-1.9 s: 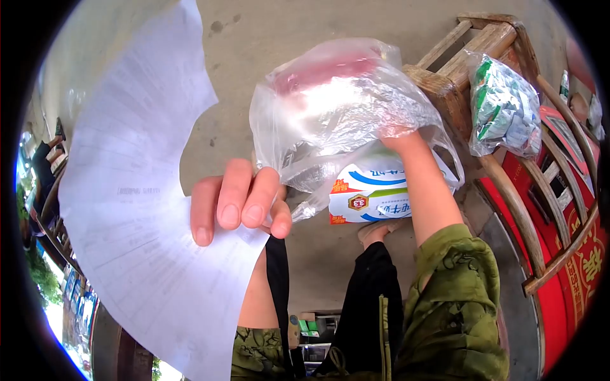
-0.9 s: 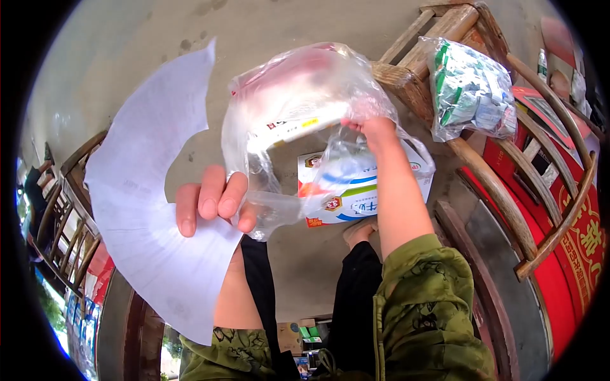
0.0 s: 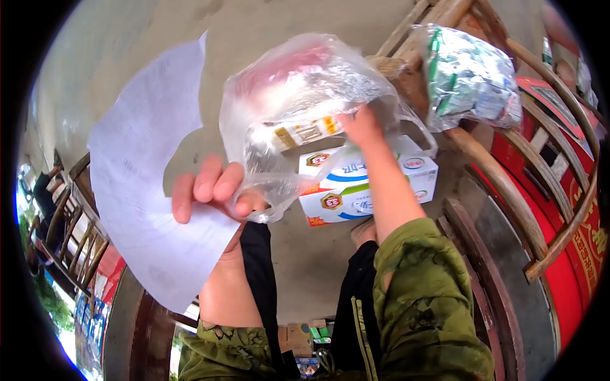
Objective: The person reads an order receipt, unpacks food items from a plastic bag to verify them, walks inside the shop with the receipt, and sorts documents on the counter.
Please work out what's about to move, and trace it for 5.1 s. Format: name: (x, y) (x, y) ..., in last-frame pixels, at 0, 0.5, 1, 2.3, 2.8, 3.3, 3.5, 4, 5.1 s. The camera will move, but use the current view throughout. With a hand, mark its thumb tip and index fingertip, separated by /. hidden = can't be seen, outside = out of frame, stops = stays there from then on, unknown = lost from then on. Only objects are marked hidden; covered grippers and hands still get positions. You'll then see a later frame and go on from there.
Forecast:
white printed order receipt: (133, 176) (129, 174) (133, 179) (247, 171) (266, 178) (262, 188) (263, 189) (262, 189) (270, 186)
clear plastic shopping bag: (300, 114) (321, 111) (284, 111) (292, 104) stops
clear multipack of small biscuit packets: (470, 78) (475, 79) (455, 120) (336, 90) (269, 111) stops
white and gold noodle pack: (305, 130) (327, 128) (327, 128) hidden hidden hidden hidden hidden hidden
left hand: (172, 208)/(180, 228) (169, 223)/(175, 237) (168, 222)/(177, 238) (236, 204)/(245, 183) (238, 211)/(245, 186) (246, 215)/(252, 187) (243, 207)/(248, 184) (240, 205)/(245, 184) (246, 197)/(250, 176)
right hand: (340, 112)/(357, 98) (476, 111)/(495, 69) (514, 140)/(511, 108) (355, 94)/(344, 93) (331, 142)/(317, 145) (298, 192)/(296, 169) (299, 195)/(297, 172) (296, 196)/(294, 176) (310, 186)/(306, 174)

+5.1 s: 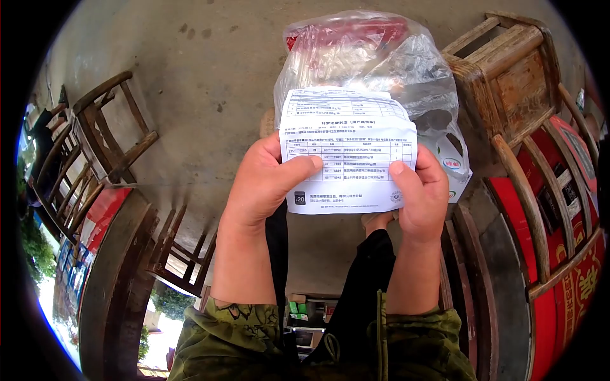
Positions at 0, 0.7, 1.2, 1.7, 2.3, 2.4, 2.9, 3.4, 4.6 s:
white printed order receipt: (348, 151) (351, 158) (349, 157) (349, 155) (349, 152) (348, 151) (337, 140) (292, 120) (326, 98)
clear plastic shopping bag: (381, 69) (381, 69) (381, 69) (381, 69) (381, 69) (381, 69) (381, 69) (381, 69) (464, 180)
left hand: (317, 158)/(321, 135) (322, 172)/(326, 145) (323, 169)/(325, 146) (321, 166)/(323, 141) (321, 169)/(323, 144) (320, 168)/(322, 144) (302, 154)/(300, 123) (247, 141)/(265, 103) (284, 145)/(301, 104)

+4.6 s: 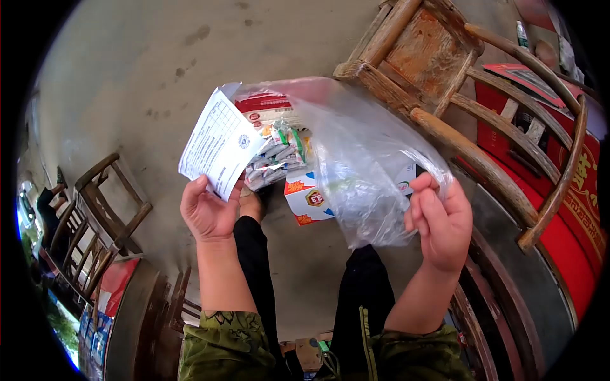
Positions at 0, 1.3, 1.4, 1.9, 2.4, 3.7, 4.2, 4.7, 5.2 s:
white printed order receipt: (219, 143) (170, 161) (172, 159) (170, 165) (162, 176) (258, 158) (250, 155) (223, 91) outside
clear plastic shopping bag: (367, 162) (391, 111) (391, 111) (391, 111) (391, 111) (302, 88) (286, 102) (318, 71) (432, 165)
clear multipack of small biscuit packets: (276, 154) (286, 103) (286, 105) (287, 116) (287, 116) (315, 115) (302, 142) (286, 148) (450, 73)
white and gold noodle pack: hidden (225, 148) (225, 148) (233, 152) (245, 158) (294, 134) (297, 153) (268, 169) (450, 23)
red and white food package: (265, 107) (265, 107) (265, 107) (265, 107) (265, 107) (284, 102) (279, 118) (305, 96) (501, 33)
left hand: (198, 178)/(209, 152) (160, 186)/(165, 169) (161, 184)/(166, 167) (159, 187)/(163, 172) (153, 200)/(158, 184) (285, 153)/(292, 145) (269, 148)/(285, 134) (246, 105)/(269, 95) (420, 11)/(423, 17)
right hand: (427, 193)/(415, 184) (320, 109)/(336, 95) (318, 113)/(335, 98) (249, 176)/(244, 167) (256, 162)/(240, 147) (286, 63)/(300, 59) (273, 95)/(290, 103) (347, 86)/(346, 86) (528, 116)/(531, 106)

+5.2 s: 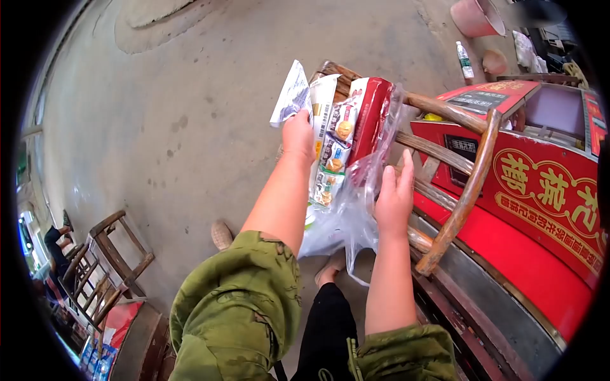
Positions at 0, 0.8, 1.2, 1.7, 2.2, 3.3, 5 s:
white printed order receipt: (291, 95) (267, 129) (266, 141) (195, 236) (190, 276) outside outside
clear multipack of small biscuit packets: (335, 148) (320, 153) (313, 171) (313, 171) (313, 171) (313, 171) hidden
white and gold noodle pack: (320, 114) (305, 121) (299, 126) (300, 136) (292, 134) hidden hidden
left hand: (304, 108)/(311, 109) (280, 146)/(294, 139) (277, 162)/(291, 155) (200, 254)/(210, 243) (195, 295)/(198, 286) outside outside
right hand: (392, 167)/(406, 152) (330, 130)/(331, 116) (297, 111)/(314, 72) (312, 122)/(332, 91) (310, 121)/(330, 90) outside outside

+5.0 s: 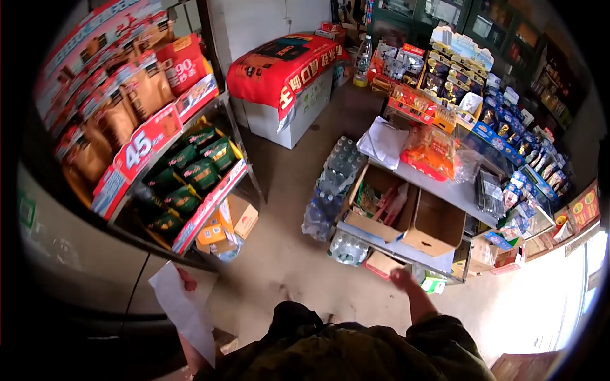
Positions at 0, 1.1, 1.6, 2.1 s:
white printed order receipt: (183, 310) (318, 94) (338, 81) (374, 101)
clipped stack of paper documents: (383, 142) (383, 142) (378, 141) (379, 156)
left hand: (170, 270)/(180, 267) (329, 88)/(330, 88) (347, 80)/(349, 80) (387, 104)/(387, 105)
right hand: (391, 280)/(393, 279) (389, 123)/(388, 126) (392, 117)/(397, 116) (396, 161)/(397, 165)

